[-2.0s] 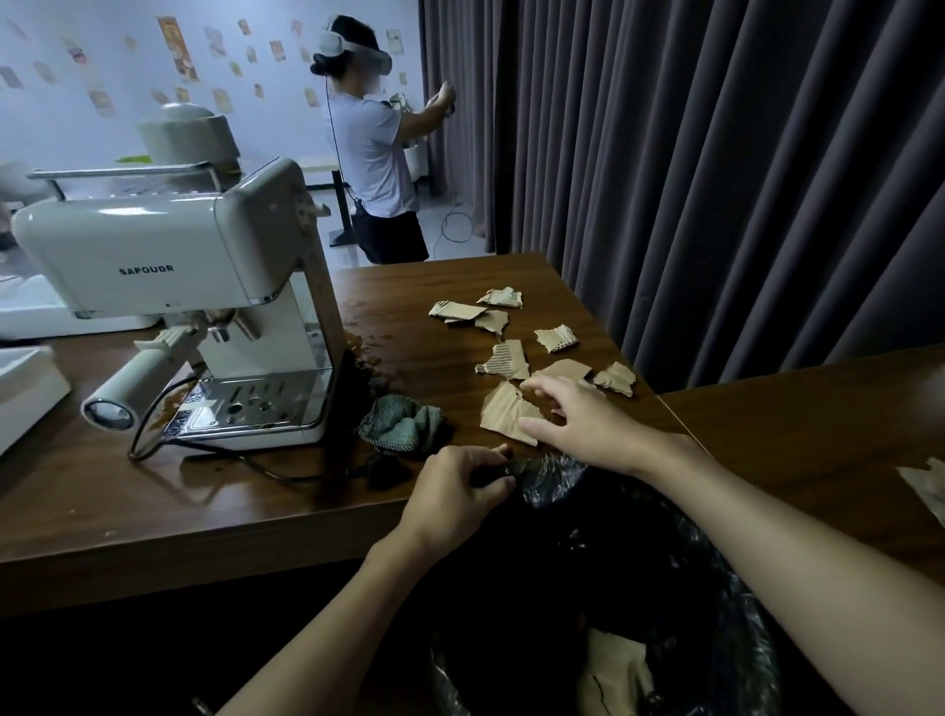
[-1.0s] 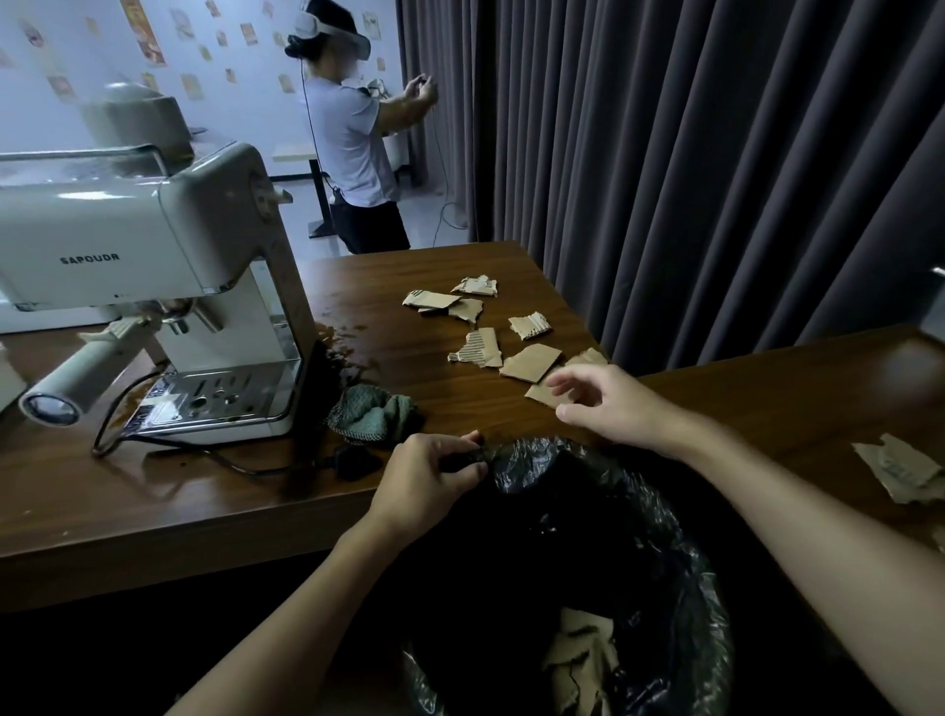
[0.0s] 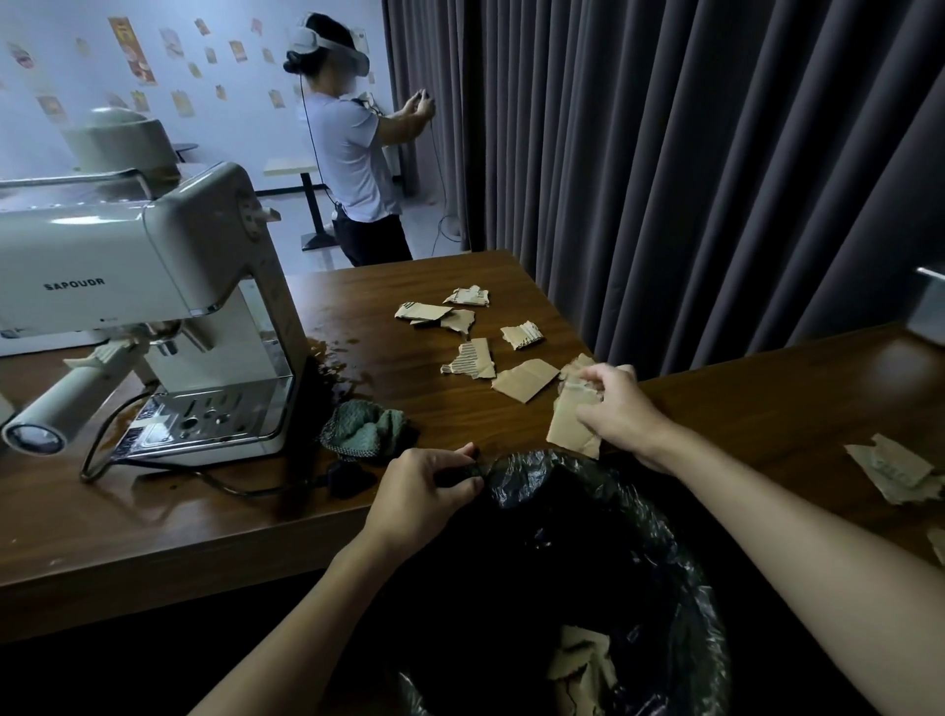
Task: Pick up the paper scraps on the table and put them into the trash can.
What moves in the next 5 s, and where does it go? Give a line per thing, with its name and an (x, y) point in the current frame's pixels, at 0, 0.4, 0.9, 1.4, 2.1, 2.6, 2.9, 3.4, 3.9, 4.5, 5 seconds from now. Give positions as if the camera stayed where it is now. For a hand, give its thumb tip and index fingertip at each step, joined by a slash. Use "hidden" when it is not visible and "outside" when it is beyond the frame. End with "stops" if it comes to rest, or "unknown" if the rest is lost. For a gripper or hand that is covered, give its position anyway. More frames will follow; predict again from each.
rectangular cardboard scrap: (574, 418) (548, 513) hidden hidden hidden hidden hidden hidden hidden hidden hidden
flat square cardboard scrap: (524, 379) (524, 379) (521, 381) (526, 409) (554, 411) hidden hidden hidden hidden hidden hidden
small torn cardboard scrap: (576, 366) (576, 366) (576, 366) (576, 366) (576, 366) (576, 366) (575, 371) (560, 401) (543, 500) hidden hidden
jagged corrugated cardboard scrap: (471, 360) (471, 360) (471, 360) (471, 360) (471, 360) (471, 360) (471, 360) (471, 360) (471, 360) (469, 360) (488, 385)
right hand: (580, 414)/(577, 375) (563, 417)/(545, 410) (530, 411)/(515, 368) (531, 412)/(526, 399) (563, 388)/(547, 372) (565, 414)/(551, 376) (570, 404)/(563, 364) (559, 417)/(550, 379) (563, 450)/(536, 446) (482, 400)/(471, 354) (498, 380)/(504, 393)

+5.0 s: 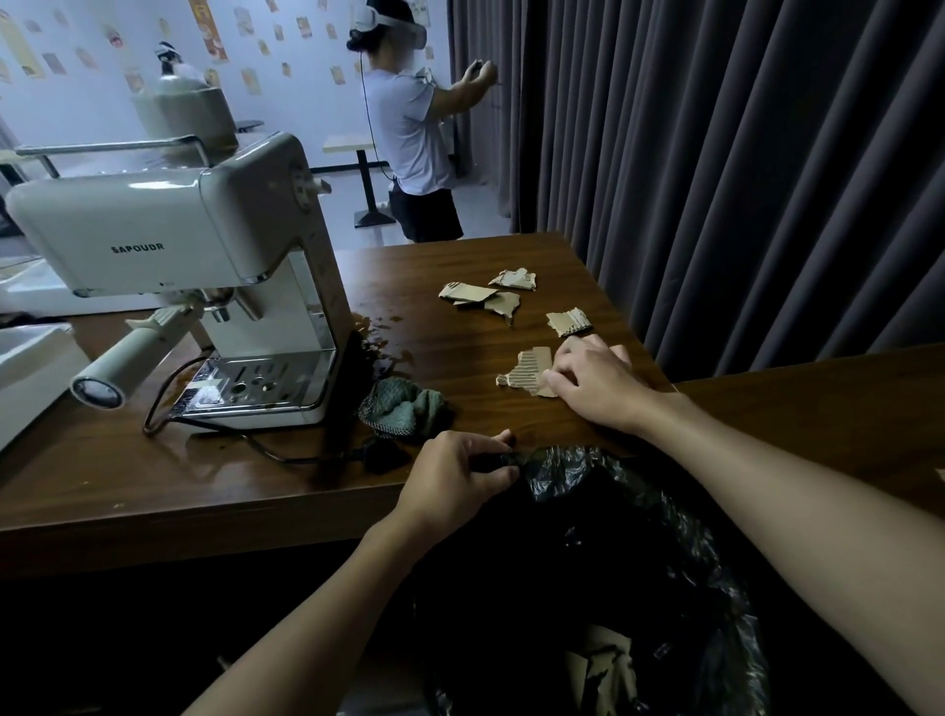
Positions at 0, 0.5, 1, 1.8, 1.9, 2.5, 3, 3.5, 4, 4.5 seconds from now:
trash can with black liner: (588, 593) (587, 595) (586, 602) (585, 586) (585, 586) (582, 595) (578, 599) (574, 576) stops
jagged corrugated cardboard scrap: (529, 372) (538, 393) (575, 425) hidden hidden hidden hidden hidden hidden hidden
small corrugated cardboard scrap: (569, 322) (569, 322) (569, 322) (562, 322) (559, 324) (580, 369) (564, 531) hidden hidden hidden
oblong cardboard scrap: (467, 292) (467, 292) (467, 292) (467, 292) (467, 292) (467, 292) (467, 292) (467, 292) (472, 296) (491, 312)
pointed irregular cardboard scrap: (502, 303) (502, 303) (502, 303) (502, 303) (502, 303) (502, 303) (502, 303) (502, 303) (505, 309) (512, 331)
right hand: (540, 367)/(545, 381) (539, 398)/(545, 388) (579, 399)/(557, 382) (556, 349)/(558, 307) (554, 350)/(554, 318) (571, 390)/(566, 346) (566, 401)/(555, 401) (506, 353)/(504, 312) (505, 340)/(507, 309) (507, 335)/(508, 310)

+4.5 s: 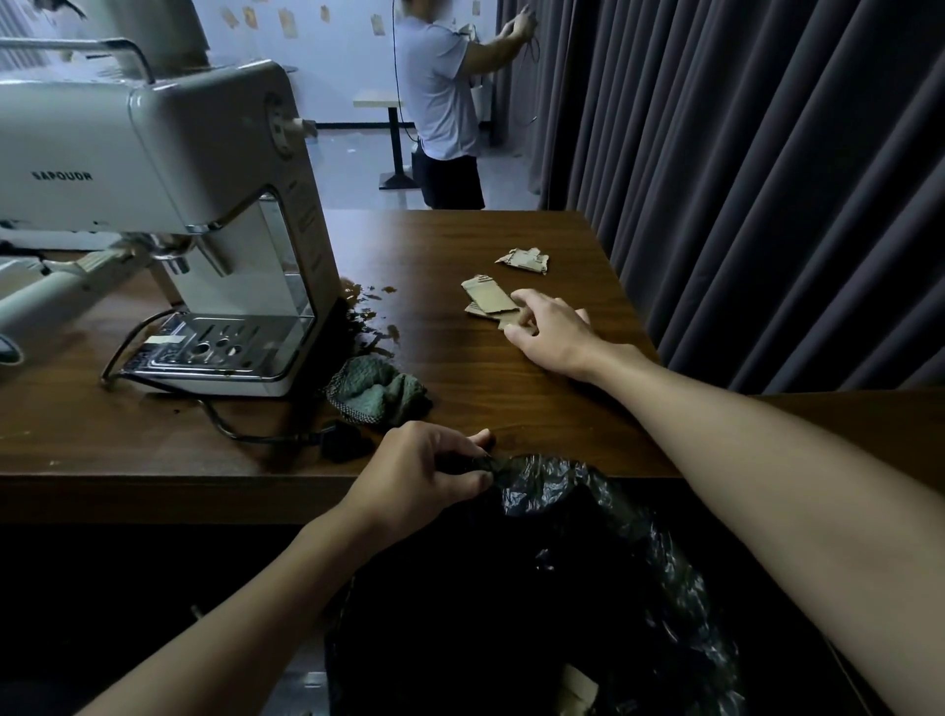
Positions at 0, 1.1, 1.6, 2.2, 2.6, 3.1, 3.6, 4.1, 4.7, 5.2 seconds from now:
trash can with black liner: (532, 602) (538, 624) (534, 632) (534, 632) (533, 629) (523, 604) (510, 590) (509, 575) (514, 599) (537, 644)
oblong cardboard scrap: (489, 294) (550, 346) outside stops
pointed irregular cardboard scrap: (511, 317) (602, 406) (602, 408) (617, 424) (559, 609) hidden hidden hidden hidden hidden
crumpled cardboard scrap: (523, 260) (523, 260) (523, 260) (523, 260) (523, 260) (523, 260) (523, 260) (524, 260) (520, 307) (562, 388)
right hand: (504, 321)/(510, 293) (547, 325)/(547, 306) (583, 373)/(576, 361) (603, 392)/(590, 372) (571, 397)/(554, 387) (541, 328)/(548, 288) (520, 294)/(527, 266) (518, 279)/(526, 256) (516, 307)/(520, 309) (568, 395)/(565, 374)

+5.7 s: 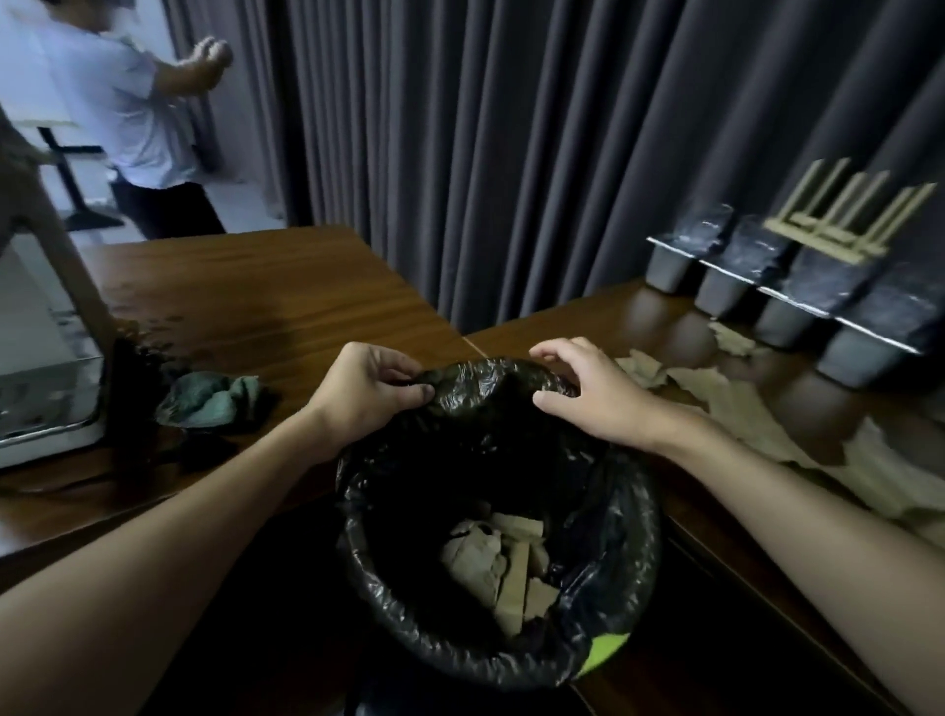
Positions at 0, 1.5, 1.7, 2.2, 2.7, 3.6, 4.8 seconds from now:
trash can with black liner: (498, 520) (534, 541) (527, 530) (536, 537) (556, 560) (553, 560) (598, 587)
small torn cardboard scrap: (641, 368) (641, 368) (641, 368) (613, 394) (618, 419) (599, 468) hidden
left hand: (432, 392)/(421, 379) (542, 431)/(557, 425) (534, 428)/(548, 425) (542, 431)/(554, 425) (551, 440)/(557, 434) (549, 441)/(555, 435) (589, 461)/(591, 456)
right hand: (529, 398)/(526, 360) (645, 426)/(652, 403) (631, 411)/(649, 381) (634, 391)/(630, 386) (615, 414)/(629, 416) (621, 427)/(622, 420) (664, 448)/(659, 427)

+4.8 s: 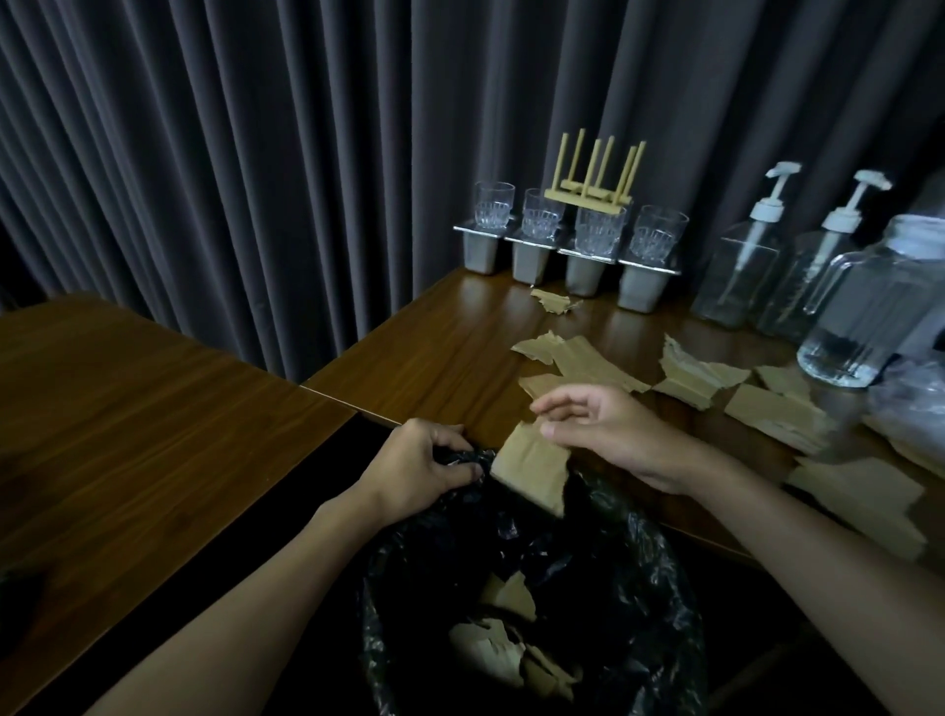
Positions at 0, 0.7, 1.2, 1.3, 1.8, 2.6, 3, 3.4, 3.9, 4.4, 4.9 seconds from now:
trash can with black liner: (532, 590) (532, 609) (531, 607) (530, 607) (533, 604) stops
square brown paper scrap: (533, 466) (562, 633) stops
wide brown cardboard scrap: hidden (652, 443) (634, 433) (606, 450) hidden hidden hidden hidden hidden hidden hidden
rounded brown paper scrap: (540, 385) (540, 385) (540, 385) (540, 385) (540, 385) (547, 426) (559, 422) (574, 402) (500, 631) hidden hidden
large creased brown paper scrap: (596, 366) (596, 366) (596, 366) (596, 366) (596, 366) (586, 383) (603, 390) (597, 386) (588, 381) (582, 407) (590, 425)
left hand: (480, 469)/(479, 462) (496, 480)/(497, 476) stops
right hand: (542, 430)/(531, 411) (644, 458)/(656, 420) (639, 425)/(639, 398) (614, 439)/(601, 416) (551, 424)/(555, 380) (559, 419)/(545, 392) (560, 445)/(550, 381) (573, 405)/(575, 400) (561, 433)/(556, 419) (584, 415)/(588, 397) (585, 440)/(601, 399)

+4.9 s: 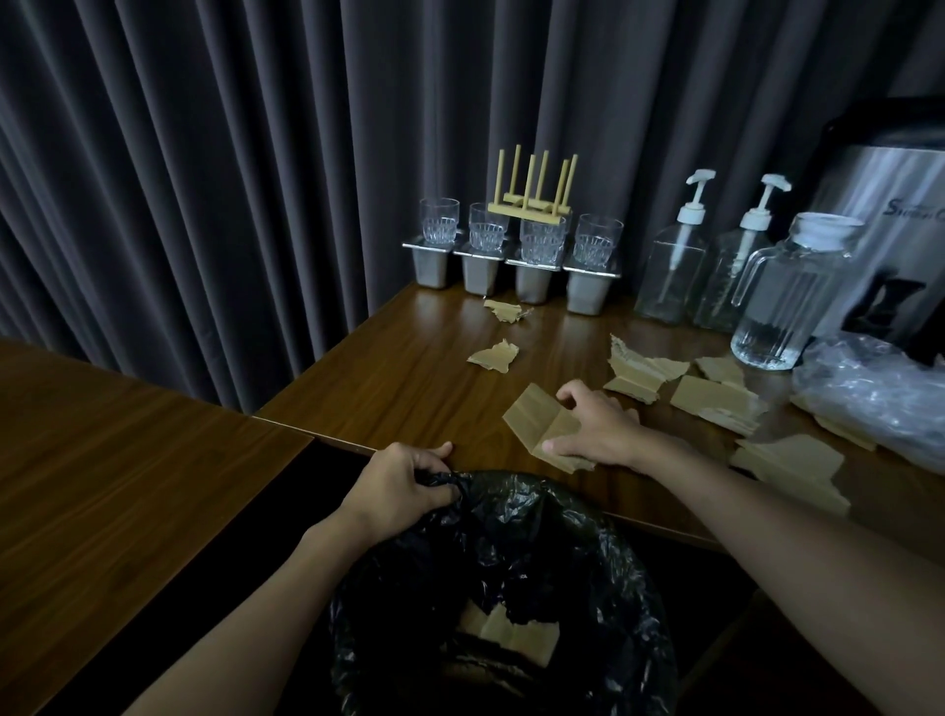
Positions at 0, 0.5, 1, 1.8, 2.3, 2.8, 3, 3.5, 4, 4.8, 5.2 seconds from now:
trash can with black liner: (502, 605) (461, 592) (459, 600) (454, 589) (456, 596) (461, 600) (459, 601) (425, 577) (412, 550) (431, 588) (482, 598)
large creased brown paper scrap: (548, 428) (533, 428) (475, 655) stops
ragged brown paper scrap: (495, 356) (495, 356) (495, 356) (485, 363) (492, 392) (485, 415) (459, 558) hidden hidden hidden hidden
small crinkled cardboard scrap: (505, 312) (505, 312) (505, 312) (505, 312) (505, 312) (505, 312) (505, 312) (505, 312) (500, 307) (469, 371) (508, 396)
left hand: (456, 489)/(457, 487) (431, 476)/(431, 476) (423, 478)/(424, 478) (425, 472)/(428, 467) (425, 474)/(430, 468) (423, 478)/(426, 473) (423, 477)/(427, 472) (417, 470)/(422, 464) (410, 467)/(415, 462) (411, 471)/(412, 470) (441, 484)/(437, 479)
right hand: (543, 443)/(555, 402) (543, 403)/(536, 389) (510, 417)/(498, 408) (486, 382)/(492, 352) (487, 405)/(490, 401) (492, 416)/(490, 389) (475, 455)/(455, 425) (487, 373)/(488, 346) (495, 330)/(500, 308) (481, 379)/(480, 386) (514, 414)/(514, 388)

